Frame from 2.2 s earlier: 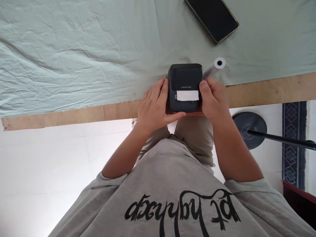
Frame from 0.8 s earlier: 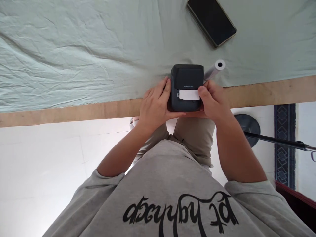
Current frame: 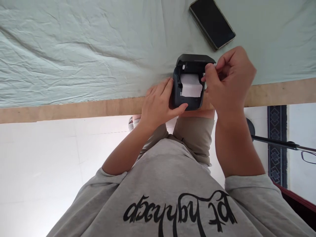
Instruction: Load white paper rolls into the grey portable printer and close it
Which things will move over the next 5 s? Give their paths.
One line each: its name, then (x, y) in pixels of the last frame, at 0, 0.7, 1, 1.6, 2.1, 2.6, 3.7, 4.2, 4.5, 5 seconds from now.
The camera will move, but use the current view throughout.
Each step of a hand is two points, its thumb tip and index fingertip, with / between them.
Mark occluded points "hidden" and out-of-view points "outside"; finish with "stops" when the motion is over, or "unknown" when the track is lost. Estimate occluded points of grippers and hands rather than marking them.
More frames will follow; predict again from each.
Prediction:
thin white paper roll with wide black core: (191, 83) (195, 71) (246, 67) (243, 67) (245, 66) stops
white paper roll with narrow core: (218, 69) (218, 69) (218, 69) (218, 69) (217, 70) (200, 71) (190, 84) (190, 87) (190, 88) (191, 95)
left hand: (186, 105)/(176, 81) (183, 104)/(175, 81) (184, 103)/(174, 81) (185, 102)/(175, 80) (186, 102)/(175, 81) (185, 102)/(175, 81) (183, 93)/(175, 78) (187, 95)/(178, 74) (187, 97)/(178, 73) (192, 97)/(185, 73)
right hand: (209, 67)/(216, 75) (207, 75)/(201, 61) (246, 67)/(247, 62) (238, 73)/(258, 54) (209, 77)/(214, 58) (200, 77)/(199, 68) (192, 94)/(192, 95) (207, 86)/(212, 72) (208, 67)/(223, 40) (200, 79)/(201, 66)

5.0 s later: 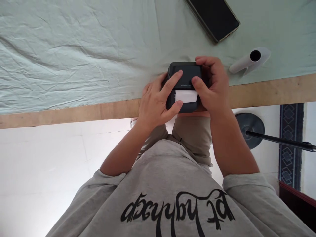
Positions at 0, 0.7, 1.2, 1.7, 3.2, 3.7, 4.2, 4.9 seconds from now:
white paper roll with narrow core: (186, 96) (186, 96) (186, 96) (186, 96) (185, 84) (186, 84) (185, 80) hidden
left hand: (185, 100)/(179, 73) (186, 100)/(180, 77) (183, 113)/(170, 76) (185, 113)/(170, 77) (168, 102)/(175, 93) unknown
right hand: (194, 80)/(196, 64) (191, 85)/(190, 66) (202, 78)/(192, 66) (201, 84)/(195, 62) (189, 81)/(186, 75) (190, 81)/(185, 75) (187, 86)/(181, 74) unknown

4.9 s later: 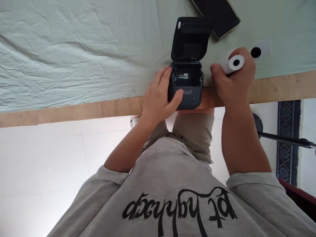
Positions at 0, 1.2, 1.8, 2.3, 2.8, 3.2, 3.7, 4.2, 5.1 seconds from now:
thin white paper roll with wide black core: (256, 52) (246, 58) (245, 57) (244, 57) (234, 55) (190, 68) (186, 78) (188, 82) (189, 91)
left hand: (182, 88)/(177, 70) (184, 91)/(177, 69) (184, 91)/(177, 69) (185, 90)/(177, 68) (184, 91)/(177, 70) (184, 92)/(177, 69) (182, 88)/(176, 69) (182, 92)/(175, 69) (186, 93)/(182, 74)

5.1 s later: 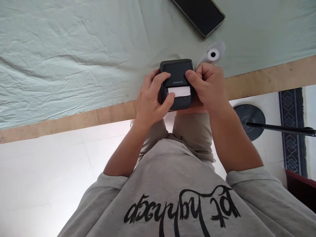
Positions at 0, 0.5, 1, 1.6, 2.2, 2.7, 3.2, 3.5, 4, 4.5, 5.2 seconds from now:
left hand: (176, 94)/(171, 75) (174, 94)/(170, 78) (178, 100)/(163, 70) (183, 113)/(164, 76) (147, 84)/(148, 83) (146, 81)/(149, 88) (172, 97)/(162, 82) (181, 110)/(162, 80) (181, 112)/(161, 79) (180, 112)/(162, 78) (162, 99)/(157, 85)
right hand: (183, 69)/(202, 83) (181, 74)/(203, 84) (190, 85)/(195, 87) (192, 79)/(196, 84) (192, 78)/(196, 84) (194, 80)/(196, 84) (193, 80)/(196, 84) (194, 76)/(195, 82) (196, 75)/(191, 79) (197, 75)/(185, 77) (194, 72)/(189, 68)

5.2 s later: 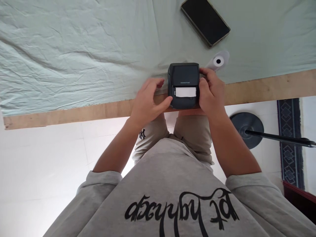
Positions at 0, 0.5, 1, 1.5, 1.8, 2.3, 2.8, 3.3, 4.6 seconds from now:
left hand: (169, 97)/(166, 84) (149, 84)/(150, 101) (157, 79)/(155, 60) (154, 77)/(151, 55) (158, 79)/(136, 41) (161, 86)/(153, 76) (143, 89)/(131, 85) (150, 85)/(137, 78) (182, 105)/(186, 119)
right hand: (200, 75)/(195, 72) (200, 76)/(195, 71) (200, 76)/(195, 71) (200, 75)/(195, 71) (199, 75)/(195, 71) (201, 75)/(194, 71) (201, 75)/(194, 71) (202, 76)/(194, 70) (212, 98)/(186, 131)

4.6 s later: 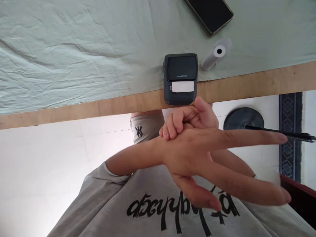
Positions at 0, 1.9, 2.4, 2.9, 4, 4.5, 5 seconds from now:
thin white paper roll with wide black core: (183, 86) (183, 86) (183, 86) (183, 86) (183, 86) (180, 75) (291, 5)

